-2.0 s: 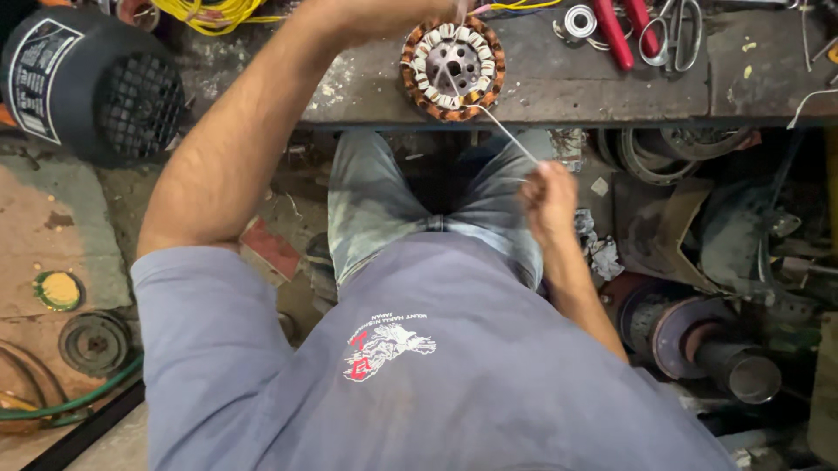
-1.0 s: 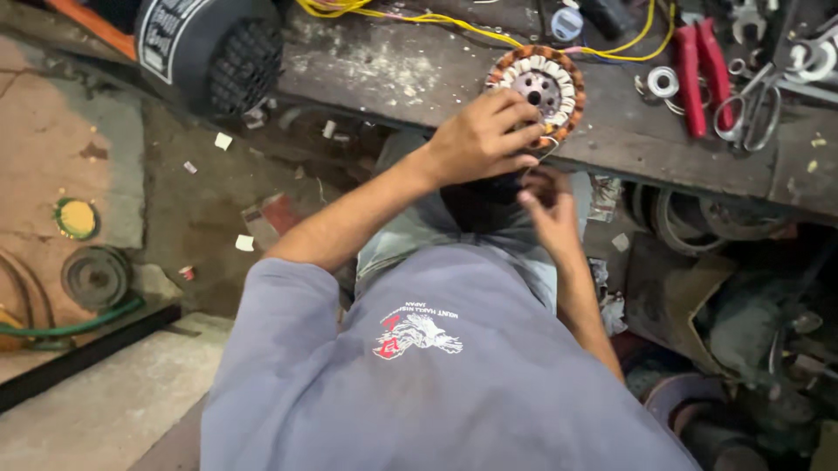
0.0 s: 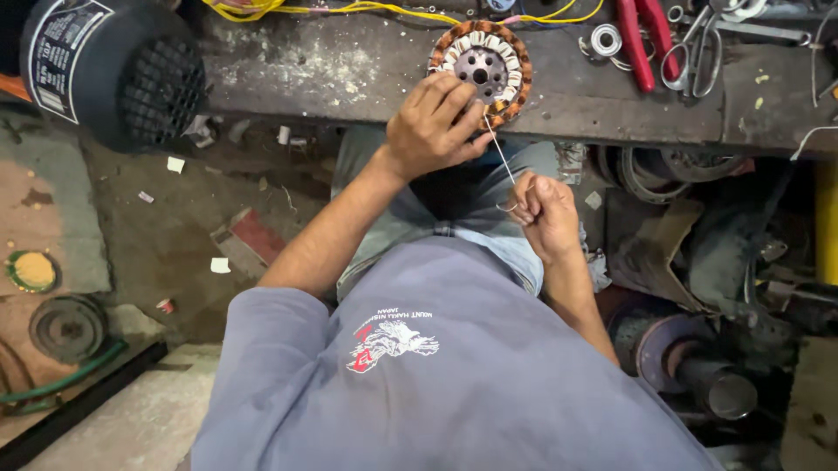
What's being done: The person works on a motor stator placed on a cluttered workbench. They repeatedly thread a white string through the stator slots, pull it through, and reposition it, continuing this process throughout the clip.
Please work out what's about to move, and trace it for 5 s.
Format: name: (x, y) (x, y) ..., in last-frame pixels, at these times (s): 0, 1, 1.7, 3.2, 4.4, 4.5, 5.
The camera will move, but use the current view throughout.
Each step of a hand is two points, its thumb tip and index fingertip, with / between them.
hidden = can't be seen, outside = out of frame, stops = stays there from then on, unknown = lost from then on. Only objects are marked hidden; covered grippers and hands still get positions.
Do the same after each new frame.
white string: (503, 161) (493, 163) (495, 157) (499, 170) (507, 128) (500, 123) (475, 134)
left hand: (490, 136)/(478, 104) (489, 136)/(488, 105) (491, 137)/(488, 95) (492, 132)/(494, 99) (481, 123)/(475, 84) (478, 122)/(475, 86) (494, 234)/(508, 167)
right hand: (546, 181)/(537, 213) (536, 180)/(521, 199) (517, 188)/(506, 200) (534, 184)/(533, 211) (524, 146)/(518, 154) (522, 156)/(517, 167) (519, 213)/(515, 213)

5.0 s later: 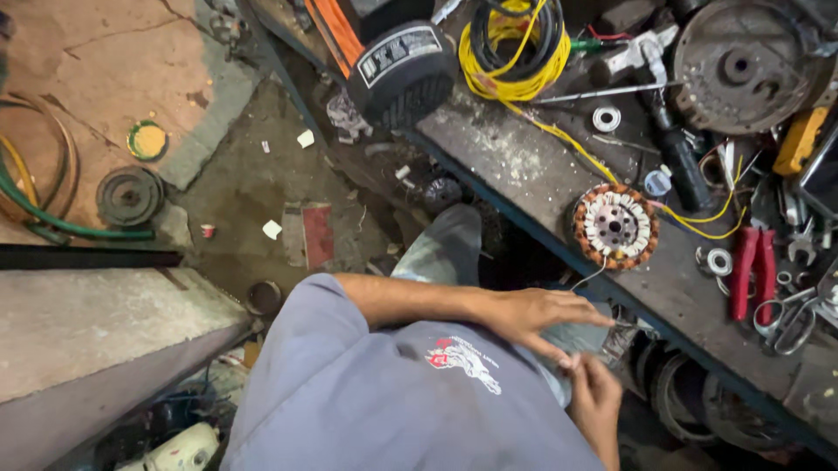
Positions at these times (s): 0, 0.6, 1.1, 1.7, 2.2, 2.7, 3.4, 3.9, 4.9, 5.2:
white string: (584, 281) (575, 324) (590, 293) (590, 308) (566, 223) (586, 298) (563, 244) (571, 222) (568, 201) (581, 243)
left hand: (565, 367)/(607, 324) (585, 273)/(613, 230) (561, 247)/(579, 243) (585, 325)/(603, 303) (541, 173)/(554, 157) (592, 318)/(616, 284) (551, 196)/(558, 179) (581, 331)/(624, 275) (540, 135)/(542, 95) unknown
right hand: (576, 364)/(570, 362) (654, 354)/(640, 357) (626, 378)/(629, 378) (609, 326)/(614, 326) (660, 333)/(657, 334) (606, 323)/(606, 318) (669, 372)/(671, 367) (623, 342)/(630, 330) (656, 317)/(664, 313) (671, 280)/(673, 278)

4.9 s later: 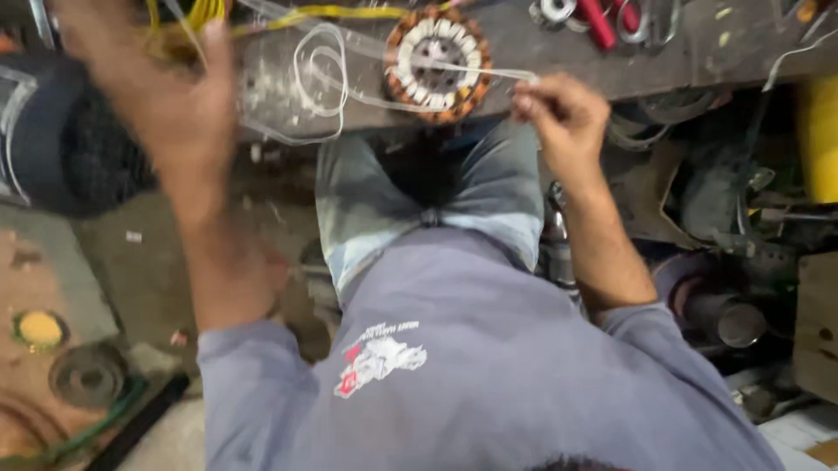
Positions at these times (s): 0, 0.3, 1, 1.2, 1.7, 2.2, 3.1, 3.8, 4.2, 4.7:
white string: (338, 76) (404, 97) (328, 82) (326, 85) (311, 84) (320, 86) (327, 88) (322, 91) stops
right hand: (523, 100)/(525, 91) (503, 55)/(504, 51) (477, 60)/(482, 61) (469, 69)/(475, 66) (446, 56)/(459, 47) (478, 100)/(482, 85) (465, 123)/(474, 107) (463, 122)/(474, 105) (465, 119)/(475, 103) (470, 117)/(477, 101)

